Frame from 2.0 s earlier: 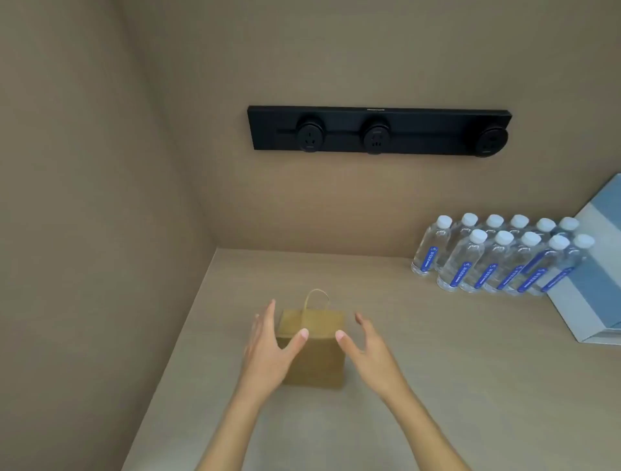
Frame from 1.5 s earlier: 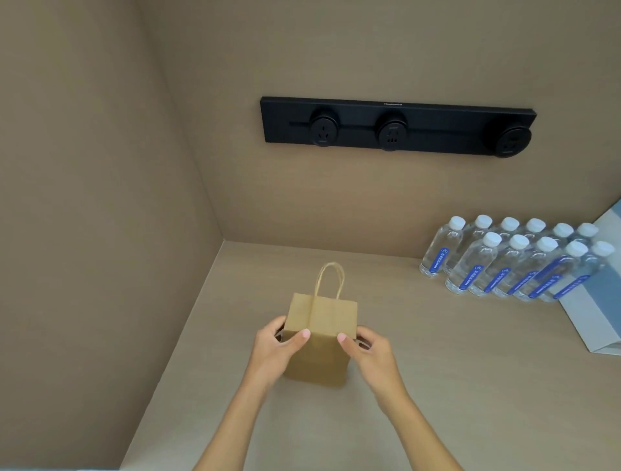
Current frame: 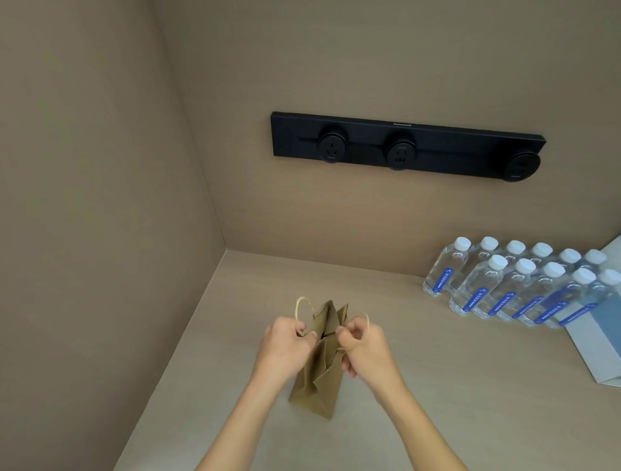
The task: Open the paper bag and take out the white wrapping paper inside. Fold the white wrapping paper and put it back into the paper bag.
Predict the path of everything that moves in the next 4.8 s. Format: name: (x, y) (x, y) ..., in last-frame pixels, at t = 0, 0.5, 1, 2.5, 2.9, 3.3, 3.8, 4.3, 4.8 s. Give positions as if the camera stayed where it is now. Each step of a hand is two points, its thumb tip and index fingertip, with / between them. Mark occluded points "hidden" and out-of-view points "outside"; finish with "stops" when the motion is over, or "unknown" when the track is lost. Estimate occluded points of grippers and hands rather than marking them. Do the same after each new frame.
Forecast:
brown paper bag: (322, 363) (320, 363) (334, 369) (342, 383) (359, 402) (359, 402) (359, 402) (359, 402) (347, 390)
white wrapping paper: hidden (328, 362) (328, 362) hidden (370, 350) (386, 365) (391, 351) (395, 357) (375, 361)
left hand: (314, 335)/(301, 349) (297, 317)/(290, 315) (312, 344)/(318, 345) (294, 381)/(320, 340) (296, 329)/(306, 320) (373, 375)/(369, 341) (365, 358)/(372, 334) (398, 337)/(394, 345) (325, 367)/(344, 357)
right hand: (339, 331)/(342, 337) (365, 374)/(342, 330) (365, 373)/(346, 338) (323, 386)/(328, 390) (371, 341)/(364, 351) (390, 354)/(365, 355) (404, 357)/(407, 339) (418, 332)/(413, 322) (376, 357)/(379, 357)

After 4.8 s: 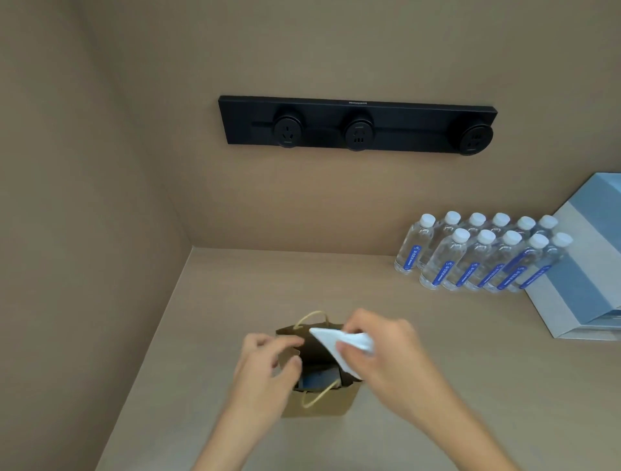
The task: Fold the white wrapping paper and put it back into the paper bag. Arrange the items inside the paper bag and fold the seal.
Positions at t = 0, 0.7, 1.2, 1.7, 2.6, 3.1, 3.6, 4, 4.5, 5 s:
brown paper bag: (318, 379) (308, 376) (305, 377) (307, 379) (307, 367) (312, 382) (323, 372) (325, 371) (327, 374) (336, 377)
white wrapping paper: (342, 348) (301, 385) hidden hidden hidden hidden hidden hidden hidden hidden
gray round cup: (318, 377) hidden hidden (286, 388) (288, 384) (290, 386) (312, 376) stops
left hand: (295, 359)/(312, 346) (275, 403)/(277, 335) (273, 404)/(271, 335) (277, 406)/(269, 336) (281, 406)/(266, 337) (285, 406)/(267, 337) (293, 398)/(286, 329) (293, 399)/(287, 328) (302, 379)/(307, 324) (291, 331)/(314, 335)
right hand: (343, 343)/(345, 343) (297, 367)/(296, 363) (290, 382)/(286, 388) (304, 380)/(300, 383) (318, 372)/(312, 368) (327, 396)/(328, 393) (341, 372)/(343, 370) (332, 389)/(330, 386) (338, 340)/(330, 351) (382, 334)/(369, 329)

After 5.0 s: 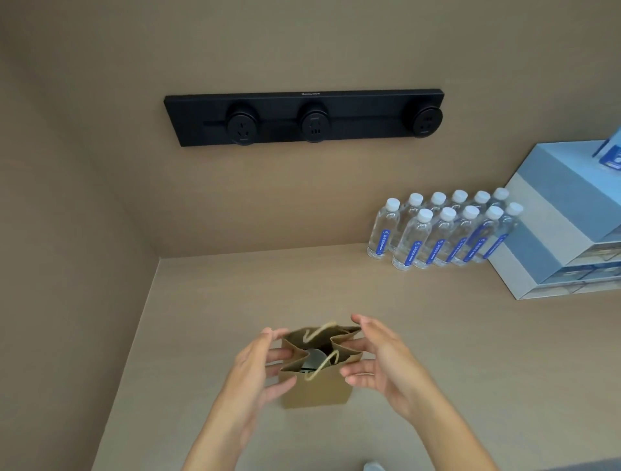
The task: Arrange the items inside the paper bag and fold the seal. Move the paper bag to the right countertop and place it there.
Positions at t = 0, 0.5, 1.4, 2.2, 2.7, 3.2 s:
brown paper bag: (318, 369) (324, 376) (361, 394) outside outside outside
left hand: (269, 331)/(292, 332) (304, 383)/(298, 352) (338, 378)/(342, 391) outside outside outside
right hand: (359, 320)/(346, 318) (344, 368)/(344, 337) (388, 387)/(381, 384) outside outside outside

